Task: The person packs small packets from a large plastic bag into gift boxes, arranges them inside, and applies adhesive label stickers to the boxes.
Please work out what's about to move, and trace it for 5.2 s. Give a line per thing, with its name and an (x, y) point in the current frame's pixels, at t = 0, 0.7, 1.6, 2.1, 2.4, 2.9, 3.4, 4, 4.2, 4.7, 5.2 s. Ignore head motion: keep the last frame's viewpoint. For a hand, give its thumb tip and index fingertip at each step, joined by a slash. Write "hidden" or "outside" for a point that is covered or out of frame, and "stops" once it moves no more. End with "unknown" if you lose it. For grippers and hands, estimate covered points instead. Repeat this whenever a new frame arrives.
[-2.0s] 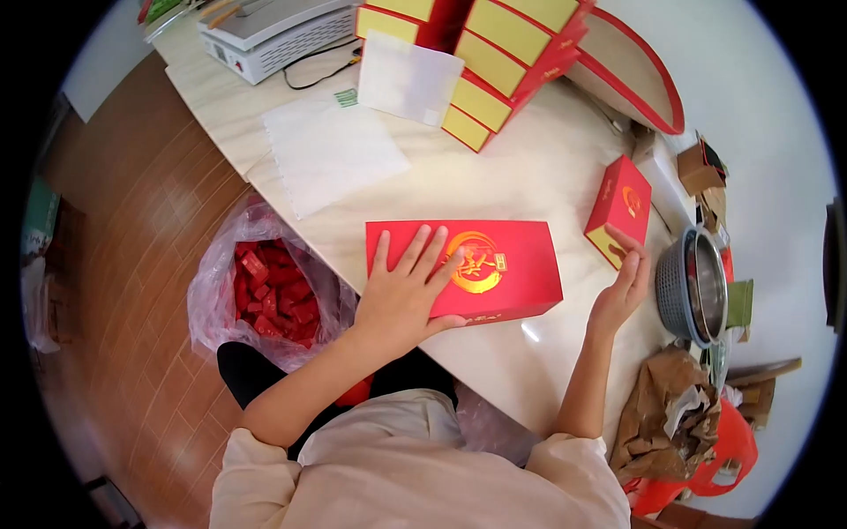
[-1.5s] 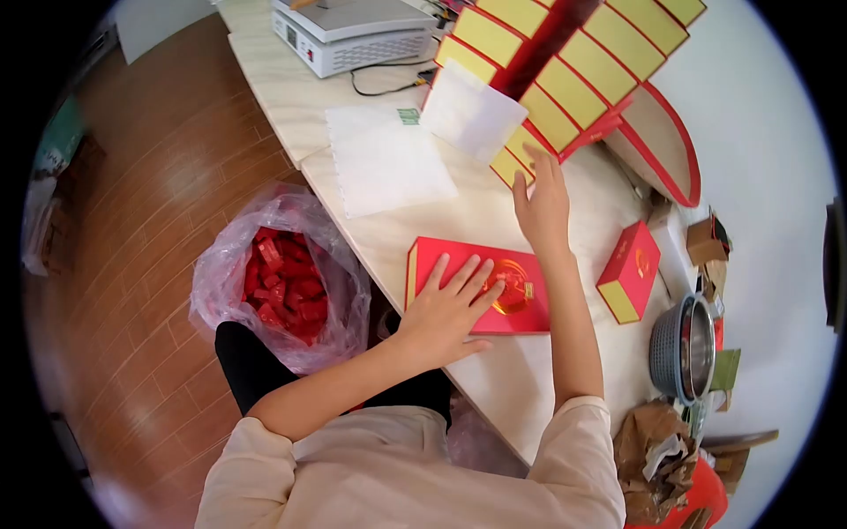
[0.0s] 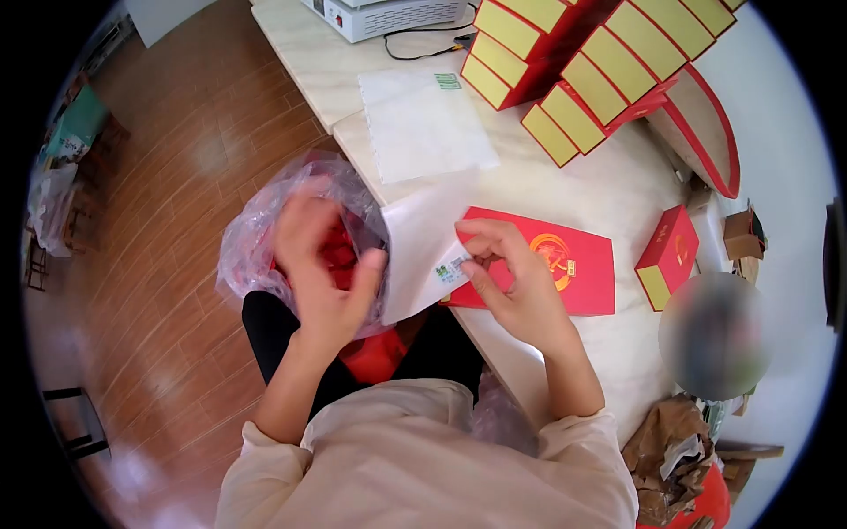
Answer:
red gift box with gold emblem: (536, 264) (536, 264) (536, 264) (529, 283) (525, 286) (524, 277) (528, 278) (531, 283) (531, 279) (533, 291) (533, 298)
small white sticker backing sheet: (423, 249) (421, 331) (375, 312) (397, 321) (398, 333) (400, 326) (400, 323) (397, 321) (397, 322) (396, 326) (347, 353)
white QR code label sticker: (453, 270) (447, 300) (445, 289) (509, 266) (485, 279) stops
left hand: (371, 251)/(331, 202) (431, 288)/(434, 280) (407, 251)/(409, 245) (433, 269)/(455, 247) (426, 295)/(443, 270) (434, 295)/(454, 272) (435, 294)/(456, 275) (437, 299)/(470, 286) (442, 300)/(472, 284) (445, 296)/(475, 262) (359, 289)/(369, 277)
right hand: (470, 267)/(468, 224) (459, 290)/(444, 257) (460, 303)/(454, 295) (525, 259)/(525, 236) (497, 271)/(494, 239) (494, 272)/(492, 239) (496, 271)/(491, 238) (495, 272)/(490, 238) (483, 274)/(486, 233) (499, 261)/(502, 229) (456, 363)/(469, 334)

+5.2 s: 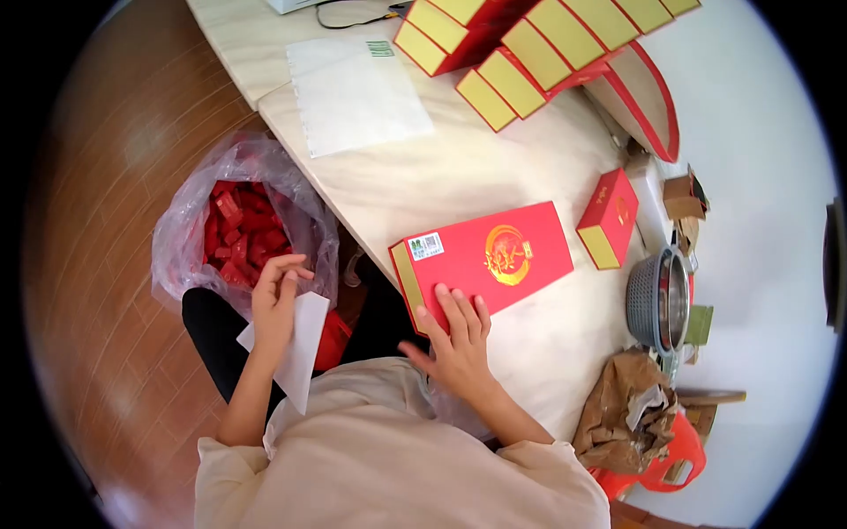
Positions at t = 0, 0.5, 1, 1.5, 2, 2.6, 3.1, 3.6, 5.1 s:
red gift box with gold emblem: (482, 264) (577, 252) (457, 235) stops
small white sticker backing sheet: (294, 344) (276, 361) (265, 357) (325, 349) (327, 350) hidden hidden hidden hidden
large white sticker backing sheet: (355, 94) (355, 94) (355, 94) (355, 94) (355, 94) hidden hidden hidden (356, 126)
left hand: (296, 273)/(305, 259) (257, 287)/(274, 282) (209, 280)/(242, 269) (308, 304)/(299, 310) (286, 315)/(327, 310) (420, 384)/(424, 377) (387, 360)/(395, 359) (387, 353)/(393, 352) (376, 118)/(375, 91)
right hand: (409, 340)/(419, 308) (653, 275)/(666, 239) (541, 257)/(554, 245) (295, 375)/(327, 280) (334, 302)/(325, 291) (426, 354)/(421, 355) (471, 423)/(468, 426) (473, 392)/(475, 392) (368, 81)/(379, 73)

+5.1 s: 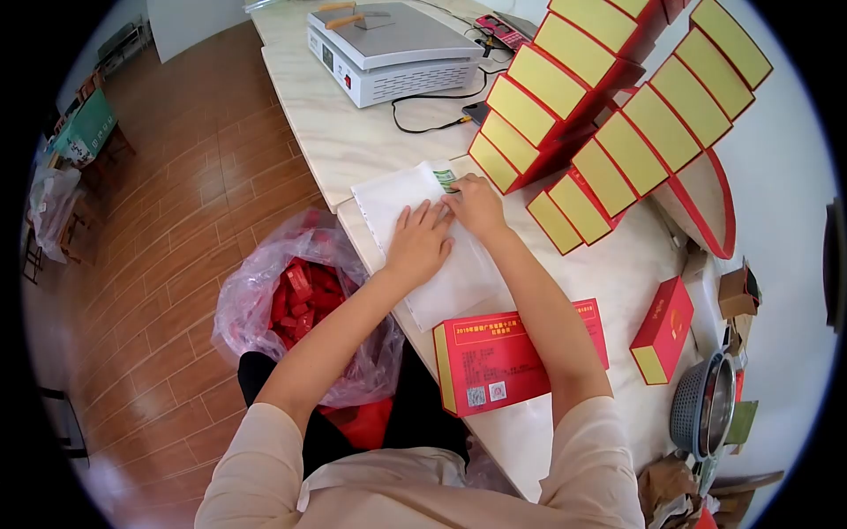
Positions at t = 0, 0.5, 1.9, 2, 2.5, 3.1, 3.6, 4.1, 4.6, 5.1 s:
red gift box with gold emblem: (516, 357) (516, 357) (526, 355) (527, 354) (530, 354) (529, 354) (523, 362) (528, 370) (570, 416) hidden
green and white label sticker: (450, 185) (466, 180) (523, 387) (522, 386) (524, 386) (524, 385) (523, 384) (532, 397) (583, 460) hidden
left hand: (450, 241)/(450, 212) (447, 248)/(447, 219) (486, 404)/(495, 395) (485, 403)/(494, 394) (486, 403)/(494, 393) (484, 419)/(513, 386) (558, 463)/(577, 423) (472, 364)/(465, 333) (541, 479)/(559, 430) (521, 387)/(539, 366)
right hand: (444, 199)/(453, 190) (476, 170)/(478, 174) (531, 379)/(531, 376) (531, 380)/(529, 376) (531, 379)/(530, 376) (559, 359)/(569, 344) (621, 353)/(615, 344) (547, 394)/(583, 378) (565, 466)/(582, 430) unknown

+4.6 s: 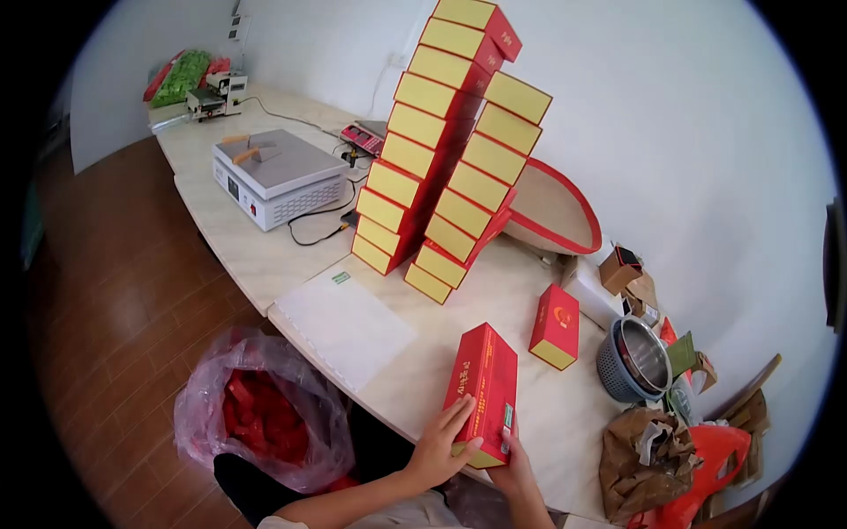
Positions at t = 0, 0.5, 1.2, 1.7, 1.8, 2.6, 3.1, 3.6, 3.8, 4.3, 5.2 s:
red gift box with gold emblem: (482, 394) (603, 139) (531, 71) hidden hidden hidden hidden (504, 177) hidden hidden hidden
red gift box with gold emblem: (555, 325) (555, 325) (555, 325) (555, 325) (555, 325) (491, 369) (445, 387) (440, 399) (442, 393) (431, 372) (432, 361)
green and white label sticker: (508, 418) (635, 165) hidden hidden hidden hidden hidden hidden hidden hidden hidden
left hand: (480, 439)/(470, 398) (441, 396)/(447, 376) (435, 396)/(438, 383) (435, 392)/(440, 379) (438, 390)/(443, 378) (419, 373)/(406, 352) (386, 398)/(366, 377) (378, 366)/(376, 346) (387, 328)/(386, 328) (401, 304)/(396, 303) (308, 380)/(310, 373)
right hand: (503, 433)/(505, 408) (637, 183)/(639, 161) (540, 72)/(560, 80) (578, 276)/(600, 281) (559, 310)/(587, 310) (503, 409)/(516, 352) (467, 398)/(473, 358) (547, 396)/(546, 387) (550, 408)/(559, 394) (538, 385)/(548, 370) (506, 382)/(510, 354)

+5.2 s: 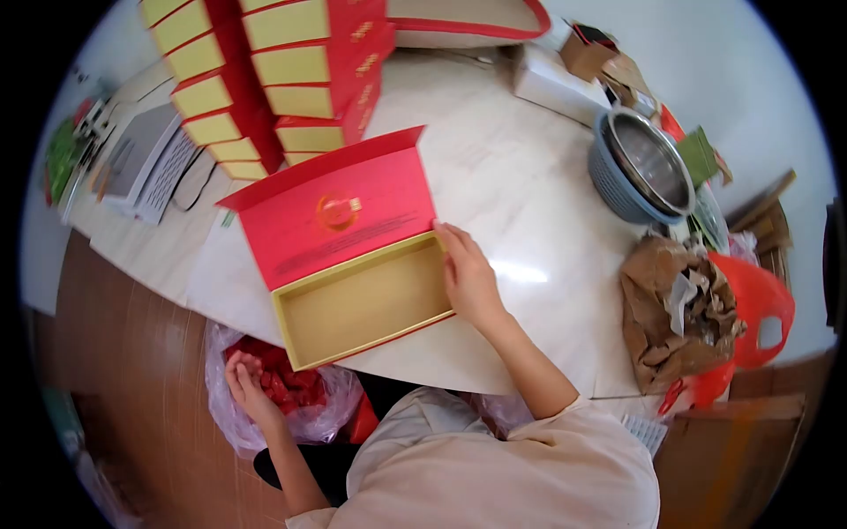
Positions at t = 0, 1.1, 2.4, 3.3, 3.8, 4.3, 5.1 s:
red gift box with gold emblem: (355, 262) (325, 272) stops
bunch of small red packets: hidden hidden (234, 421) (234, 419) (235, 424) (242, 429) (268, 442)
red foil packet: hidden hidden (269, 423) (240, 410) (236, 417) (237, 423) (259, 411)
left hand: (235, 365)/(237, 352) (234, 433)/(234, 428) (223, 419)/(228, 405) (220, 419)/(228, 406) (223, 424)/(240, 412) (229, 431)/(241, 408) (269, 444)/(264, 425)
right hand: (451, 262)/(439, 223) (306, 372)/(291, 362) (250, 415)/(256, 414) (227, 405)/(224, 394) (228, 411)/(220, 398) (231, 420)/(223, 409) (237, 384)/(232, 379)

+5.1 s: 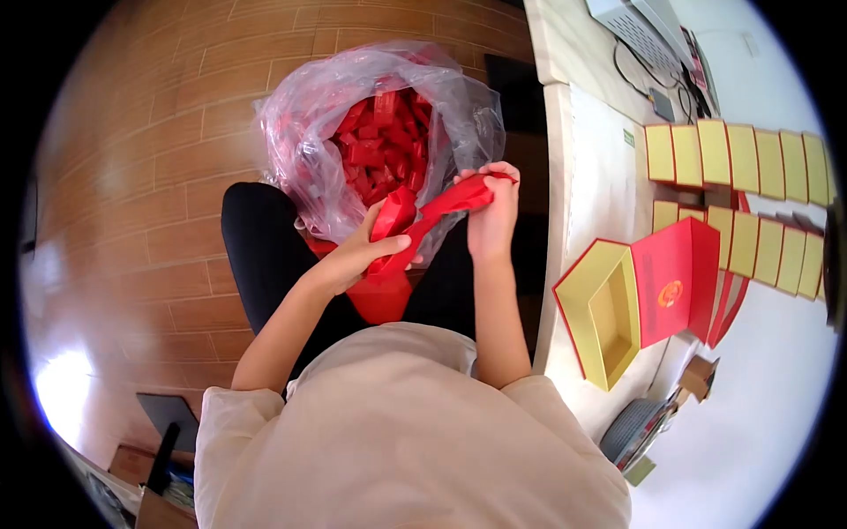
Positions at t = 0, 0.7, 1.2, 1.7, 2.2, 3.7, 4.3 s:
bunch of small red packets: (390, 227) (350, 233) (357, 238) (372, 208) (339, 215) (376, 222) (372, 223)
red foil packet: (447, 212) (436, 312) (440, 316) (430, 313) (436, 294) (417, 283) (445, 285)
left hand: (415, 249)/(397, 203) (346, 221)/(380, 170) (374, 230)/(351, 168) (403, 223)/(385, 155) (332, 185)/(334, 177) (393, 201)/(366, 183) (388, 213)/(377, 189)
right hand: (489, 179)/(492, 167) (416, 296)/(417, 282) (419, 280)/(422, 281) (415, 267)/(403, 272) (412, 276)/(426, 271) (398, 275)/(402, 242) (451, 241)/(453, 233)

